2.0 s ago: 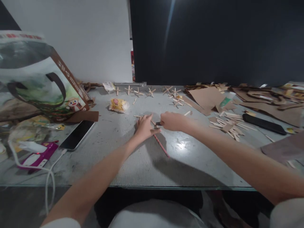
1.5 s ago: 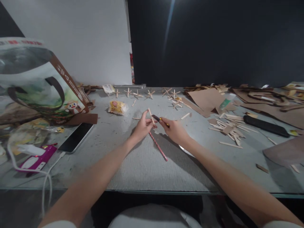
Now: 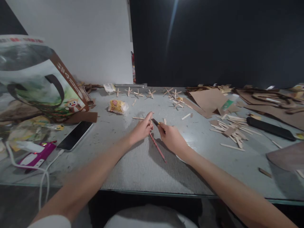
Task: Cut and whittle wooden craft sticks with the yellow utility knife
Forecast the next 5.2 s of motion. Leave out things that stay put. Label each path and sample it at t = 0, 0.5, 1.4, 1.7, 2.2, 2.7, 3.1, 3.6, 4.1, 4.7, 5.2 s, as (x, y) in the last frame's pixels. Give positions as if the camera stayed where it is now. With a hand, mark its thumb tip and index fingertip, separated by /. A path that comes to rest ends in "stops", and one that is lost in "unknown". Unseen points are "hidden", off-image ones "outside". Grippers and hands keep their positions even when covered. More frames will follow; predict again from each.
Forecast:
left hand: (152, 128)/(155, 114) (152, 127)/(155, 114) (150, 128)/(155, 115) (150, 126)/(153, 112) (150, 127)/(155, 113) (150, 126)/(154, 112) (147, 127)/(155, 112) (148, 124)/(155, 109) (147, 121)/(153, 107) (150, 121)/(154, 106) (151, 122)/(155, 107)
right hand: (159, 128)/(157, 133) (158, 128)/(156, 133) (158, 128)/(156, 133) (157, 128)/(156, 133) (157, 128)/(156, 133) (157, 128)/(155, 132) (157, 127)/(156, 133) (157, 126)/(155, 132) (155, 127)/(154, 128) (157, 130)/(156, 124) (158, 130)/(155, 126)

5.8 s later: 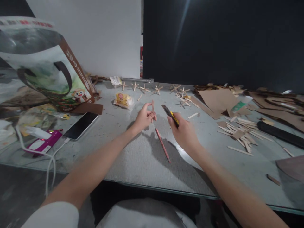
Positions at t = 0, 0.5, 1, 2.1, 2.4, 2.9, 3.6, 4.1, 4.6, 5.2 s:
yellow and black utility knife: (171, 116) (175, 114) (173, 113) (189, 114) (192, 95) (174, 99) (173, 100) (169, 100) stops
wooden craft stick: (153, 109) (159, 105) (161, 110) (159, 117) stops
left hand: (156, 112)/(155, 105) (164, 109)/(156, 113) (157, 110)/(158, 114) (160, 122)/(165, 121) (160, 124)/(168, 116) (160, 125)/(159, 108) (160, 124)/(159, 108) (161, 124)/(160, 108) (161, 125)/(159, 108) (160, 125)/(157, 107)
right hand: (169, 117)/(168, 120) (172, 115)/(170, 117) (171, 116)/(173, 122) (180, 109)/(178, 111) (181, 94)/(184, 94) (166, 92)/(171, 106) (163, 97)/(170, 108) (158, 98)/(165, 108) (160, 99)/(167, 109) (158, 100)/(166, 110)

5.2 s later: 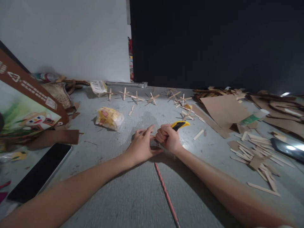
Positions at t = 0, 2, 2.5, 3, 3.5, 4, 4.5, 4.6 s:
yellow and black utility knife: (174, 127) (170, 131) (169, 126) (173, 125) (191, 124) (195, 121) (192, 118) (192, 118)
wooden craft stick: (158, 144) hidden (157, 150) (157, 150) (161, 137) stops
left hand: (160, 152)/(155, 126) (177, 134)/(173, 137) (175, 132)/(172, 137) (176, 128)/(174, 125) (167, 138)/(163, 148) (165, 137)/(161, 144) stops

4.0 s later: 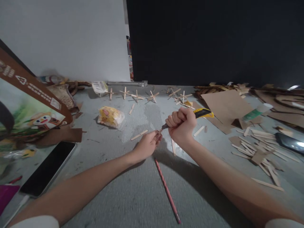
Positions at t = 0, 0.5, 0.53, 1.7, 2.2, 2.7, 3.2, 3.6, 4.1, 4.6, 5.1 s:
yellow and black utility knife: (192, 116) (190, 114) (190, 114) (171, 116) (175, 117) (161, 125) (186, 109) (188, 114) (181, 116) (182, 117) (175, 115)
wooden craft stick: (159, 133) (160, 134) (160, 134) (157, 125) (160, 128) (158, 135) (164, 138) (161, 136) stops
left hand: (165, 134)/(160, 141) (166, 134)/(160, 143) (166, 134)/(160, 143) (158, 127)/(156, 134) (161, 130)/(162, 139) (159, 138)/(156, 141) (163, 142)/(166, 135) (163, 143)/(162, 125) (161, 144)/(159, 124) stops
right hand: (178, 108)/(185, 122) (179, 103)/(186, 118) (179, 102)/(186, 118) (156, 118)/(157, 121) (156, 118)/(164, 124) (152, 128)/(165, 131) (168, 106)/(180, 116) (174, 110)/(182, 121) (167, 114)/(175, 125) (167, 114)/(175, 125) (161, 118)/(172, 124)

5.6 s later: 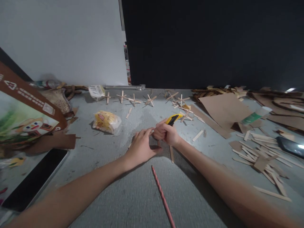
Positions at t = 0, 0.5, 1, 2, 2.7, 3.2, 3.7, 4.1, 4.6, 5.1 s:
yellow and black utility knife: (171, 121) (172, 122) (172, 118) (174, 120) (173, 123) (162, 145) (160, 146) (173, 145) (180, 141) (178, 144)
wooden craft stick: (159, 143) (158, 143) (159, 143) (160, 144) (159, 143) (155, 145) (153, 148) (155, 139) (157, 141) (159, 139)
left hand: (160, 150)/(156, 130) (159, 149)/(156, 129) (162, 151)/(157, 129) (163, 152)/(158, 130) (162, 151)/(158, 132) (161, 154)/(156, 131) (158, 153)/(157, 132) (156, 149)/(159, 131) (155, 145)/(162, 142) (155, 144)/(161, 142)
right hand: (155, 128)/(167, 131) (155, 127)/(167, 131) (159, 120)/(169, 125) (161, 119)/(171, 126) (154, 126)/(164, 129) (166, 146)/(156, 143) (166, 145)/(157, 144) (165, 136)/(163, 137) (167, 131)/(167, 132) (164, 135)/(163, 137)

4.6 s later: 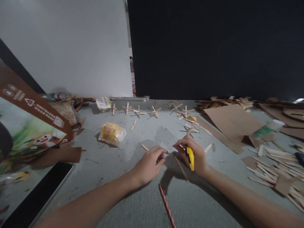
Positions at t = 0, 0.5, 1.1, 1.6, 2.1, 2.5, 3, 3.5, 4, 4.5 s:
yellow and black utility knife: (190, 156) (187, 160) (185, 146) (182, 146) (175, 157) (177, 157) (180, 160) (195, 158) (195, 161) (190, 167)
wooden craft stick: (164, 155) (167, 153) (164, 153) (164, 149) (167, 164) (168, 162) (162, 150) (155, 145) (158, 147) (163, 156)
left hand: (163, 159)/(169, 156) (162, 158)/(169, 156) (163, 157)/(168, 156) (165, 149)/(166, 154) (166, 149)/(161, 157) (165, 148)/(160, 157) (160, 144)/(158, 154) (159, 142)/(156, 148) (163, 149)/(158, 139) (162, 156)/(166, 149)
right hand: (175, 145)/(175, 146) (173, 149)/(172, 152) (188, 155)/(191, 156) (173, 155)/(179, 158) (161, 161)/(171, 166) (160, 157)/(169, 164) (163, 156)/(166, 161) (180, 144)/(175, 143) (179, 150)/(173, 145) (175, 156)/(165, 150)

